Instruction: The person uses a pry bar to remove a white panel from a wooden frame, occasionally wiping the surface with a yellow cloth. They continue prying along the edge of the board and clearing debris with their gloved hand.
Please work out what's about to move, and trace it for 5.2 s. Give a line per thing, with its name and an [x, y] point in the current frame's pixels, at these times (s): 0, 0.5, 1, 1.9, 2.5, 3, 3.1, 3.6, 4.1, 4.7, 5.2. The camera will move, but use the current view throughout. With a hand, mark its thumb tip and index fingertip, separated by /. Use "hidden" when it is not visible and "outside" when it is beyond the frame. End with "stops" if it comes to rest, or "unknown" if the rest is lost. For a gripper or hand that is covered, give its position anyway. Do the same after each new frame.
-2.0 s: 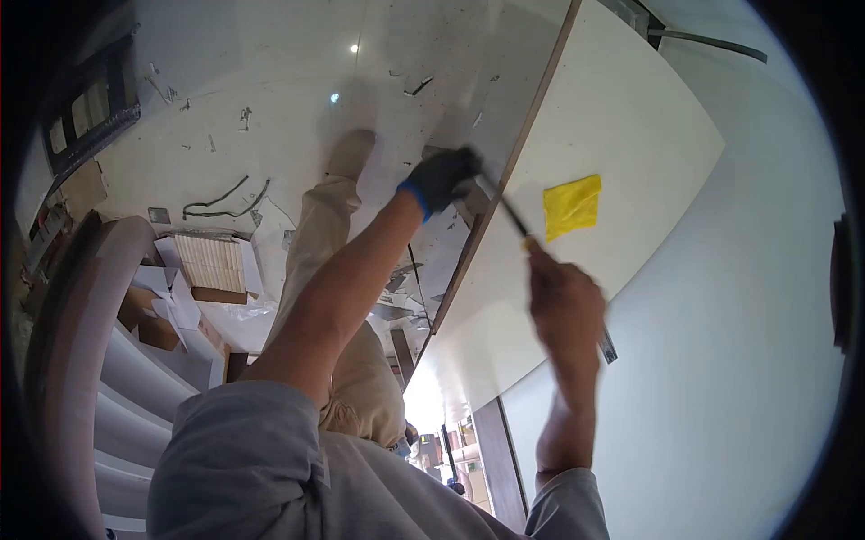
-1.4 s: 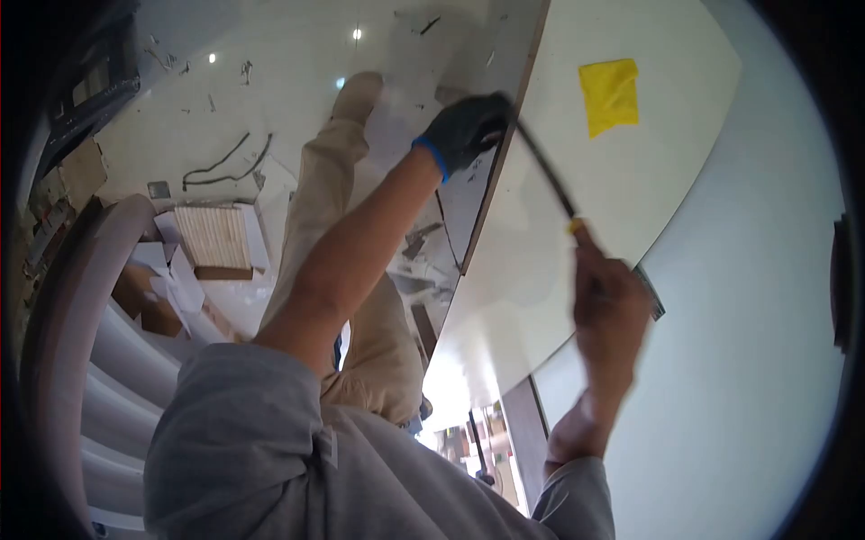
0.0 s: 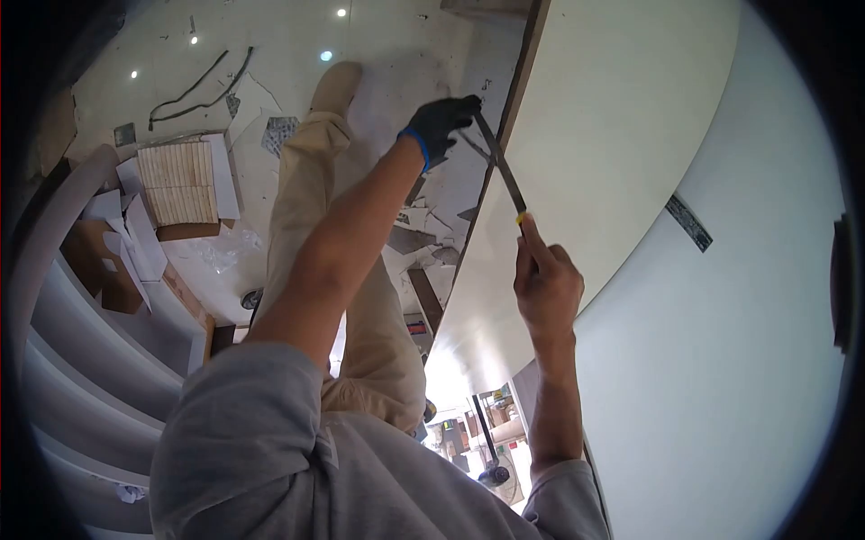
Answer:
metal file with yellow and black handle: [514, 190] [524, 198] [527, 235] [546, 243] [552, 204] [517, 278] [490, 263] [480, 280] [479, 270] [493, 312] [504, 307]
left hand: [468, 103]/[478, 103] [481, 110]/[481, 111] [476, 140]/[476, 140] [490, 142]/[488, 142] [497, 97]/[501, 100] [477, 179]/[475, 182] [466, 174]/[462, 175] [450, 202]/[449, 201] [454, 199]/[455, 197] [463, 229]/[461, 221] [470, 220]/[467, 213]
right hand: [527, 248]/[530, 225] [538, 250]/[540, 225] [543, 291]/[547, 267] [545, 295]/[547, 275] [566, 261]/[568, 235] [529, 331]/[535, 312] [496, 311]/[502, 291] [488, 325]/[491, 307] [485, 321]/[488, 303] [497, 361]/[502, 346] [502, 359]/[506, 346]

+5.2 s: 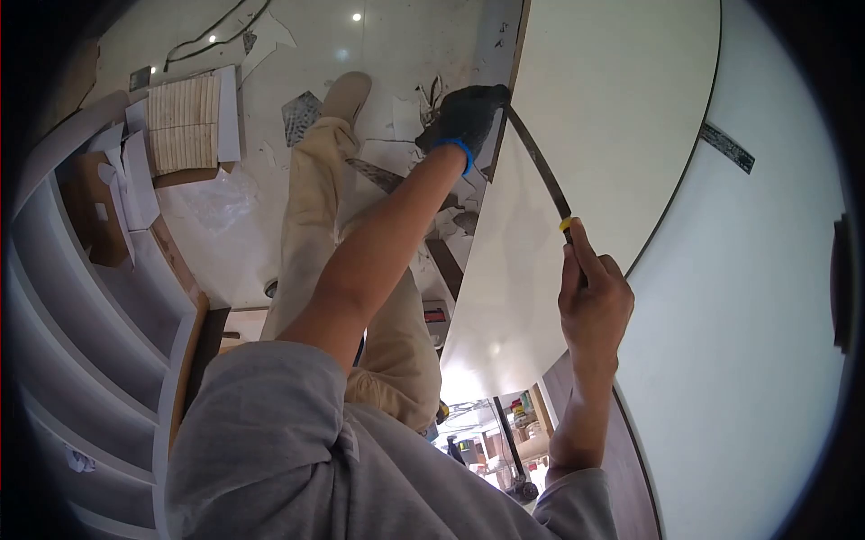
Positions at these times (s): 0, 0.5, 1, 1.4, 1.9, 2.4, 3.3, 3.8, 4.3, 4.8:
metal file with yellow and black handle: [557, 194] [521, 189] [523, 196] [530, 218] [547, 214] [593, 96] [528, 117] [572, 165] [516, 202] [543, 225]
left hand: [501, 103]/[496, 105] [486, 101]/[486, 108] [478, 114]/[479, 120] [484, 132]/[480, 137] [498, 118]/[488, 133] [528, 14]/[515, 41] [494, 45]/[483, 62] [492, 95]/[490, 86] [478, 133]/[471, 118] [511, 117]/[486, 140]
right hand: [566, 255]/[571, 227] [530, 237]/[538, 211] [538, 240]/[541, 214] [542, 269]/[548, 244] [561, 275]/[565, 247] [627, 132]/[622, 113] [562, 131]/[557, 109] [602, 206]/[598, 179] [537, 249]/[537, 227] [553, 286]/[561, 261]

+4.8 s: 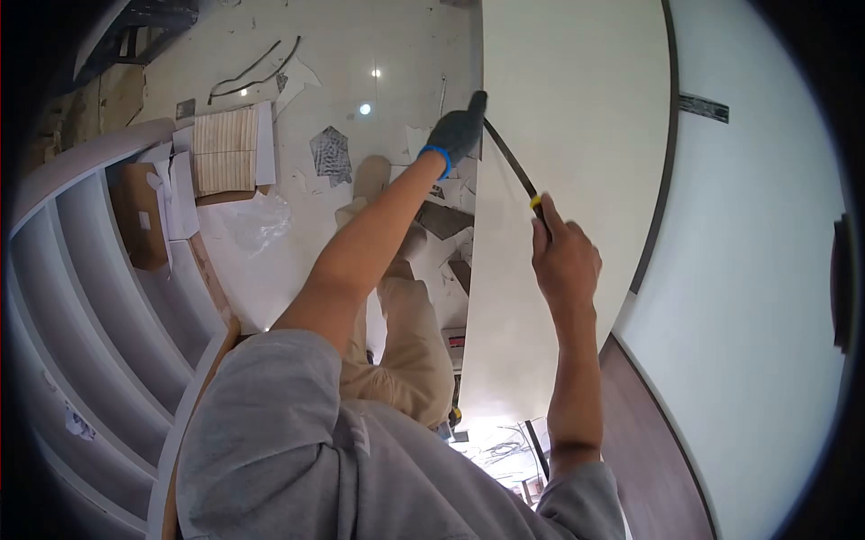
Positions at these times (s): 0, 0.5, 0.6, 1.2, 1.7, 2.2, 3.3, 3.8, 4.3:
metal file with yellow and black handle: [526, 181] [511, 184] [521, 195] [498, 215] [487, 194] [506, 216] [512, 256] [489, 242] [508, 188]
left hand: [483, 100]/[474, 132] [479, 124]/[482, 107] [483, 136]/[486, 117] [470, 160]/[471, 143] [470, 136]/[464, 141] [470, 161]/[477, 139] [473, 192]/[481, 163] [464, 190]/[466, 167] [474, 116]/[470, 126]
right hand: [539, 222]/[542, 200] [516, 217]/[522, 193] [530, 235]/[536, 209] [505, 244]/[508, 223] [500, 221]/[499, 199] [513, 252]/[516, 227] [514, 289]/[517, 268] [490, 272]/[494, 253] [512, 211]/[514, 191]

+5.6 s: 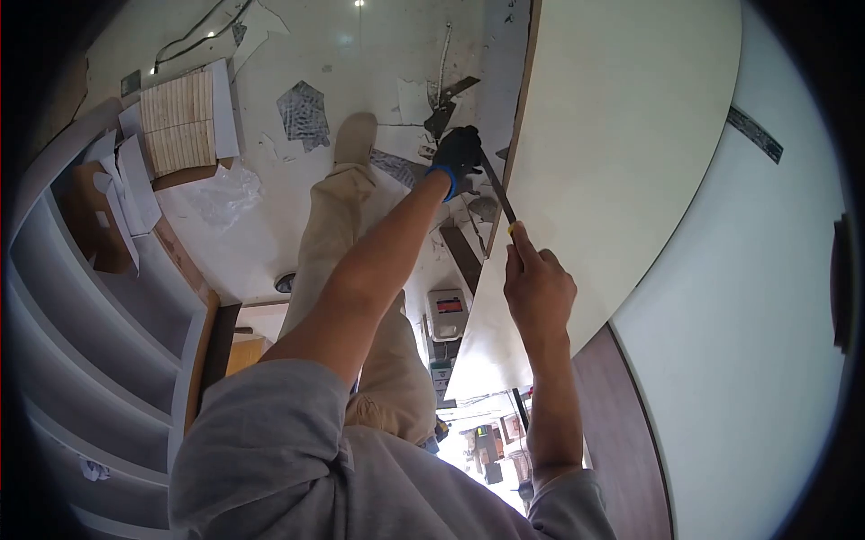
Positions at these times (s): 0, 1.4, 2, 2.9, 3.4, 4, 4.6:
metal file with yellow and black handle: [507, 207] [519, 304] [521, 295] [509, 295] [490, 293] [508, 323] [504, 300]
left hand: [489, 151]/[484, 149] [482, 208]/[484, 200] [483, 208]/[486, 203] [479, 219]/[480, 211] [466, 222]/[465, 217] [474, 236]/[478, 233] [479, 221]/[482, 214]
right hand: [519, 255]/[526, 228] [518, 351]/[525, 330] [516, 345]/[519, 326] [511, 342]/[513, 325] [499, 337]/[500, 321] [510, 364]/[512, 348] [508, 343]/[511, 325]

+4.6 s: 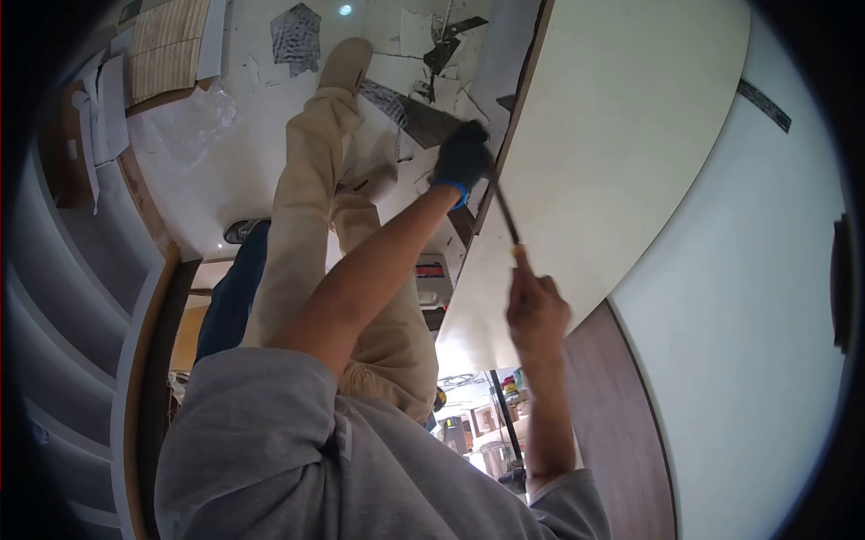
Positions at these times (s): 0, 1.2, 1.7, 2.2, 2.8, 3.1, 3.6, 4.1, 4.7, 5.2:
metal file with yellow and black handle: [512, 228] [534, 136] [566, 80] [506, 102] [533, 165] [633, 201] hidden hidden [697, 112] [479, 201]
yellow cloth: hidden hidden hidden hidden hidden hidden hidden hidden outside [610, 31]
left hand: [482, 142]/[486, 136] [500, 74]/[501, 74] [512, 37]/[514, 36] [400, 49]/[393, 58] unknown
right hand: [521, 276]/[526, 251] [570, 161]/[568, 140] [603, 82]/[598, 62] [533, 171]/[544, 151] [475, 320]/[483, 317] [549, 314]/[549, 329] unknown

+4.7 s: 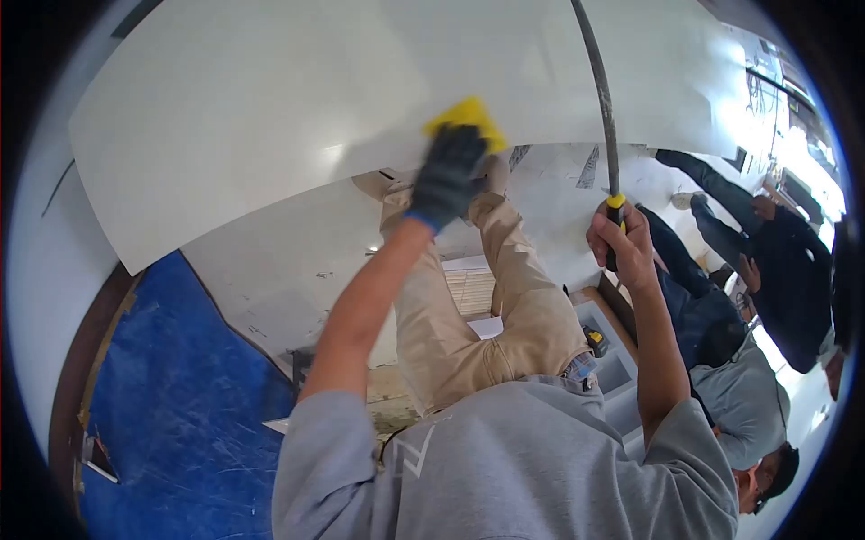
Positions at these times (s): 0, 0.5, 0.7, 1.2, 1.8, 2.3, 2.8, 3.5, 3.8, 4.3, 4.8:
metal file with yellow and black handle: [610, 135] [639, 199] [649, 207] [616, 209] [627, 176] [669, 183] [689, 164] [713, 109] [734, 111] [700, 174] [683, 168]
yellow cloth: [466, 128] [506, 95] [624, 116] [564, 44] [548, 61] [545, 60] [526, 54] [637, 110] [686, 139] [598, 120] [594, 130]
left hand: [475, 179]/[473, 138] [504, 139]/[497, 101] [597, 156]/[606, 125] [554, 89]/[545, 50] [526, 98]/[532, 63] [543, 92]/[527, 53] [532, 78]/[514, 46] [641, 128]/[633, 105] [680, 147]/[676, 128] [597, 106]/[585, 88] [609, 111]/[585, 94]
right hand: [594, 219]/[601, 226] [627, 253]/[629, 260] [633, 259]/[635, 266] [613, 252]/[611, 253] [615, 226]/[607, 223] [653, 224]/[650, 221] [706, 201]/[703, 186] [730, 152]/[720, 143] [750, 151]/[742, 137] [727, 185]/[714, 170] [713, 181]/[697, 165]

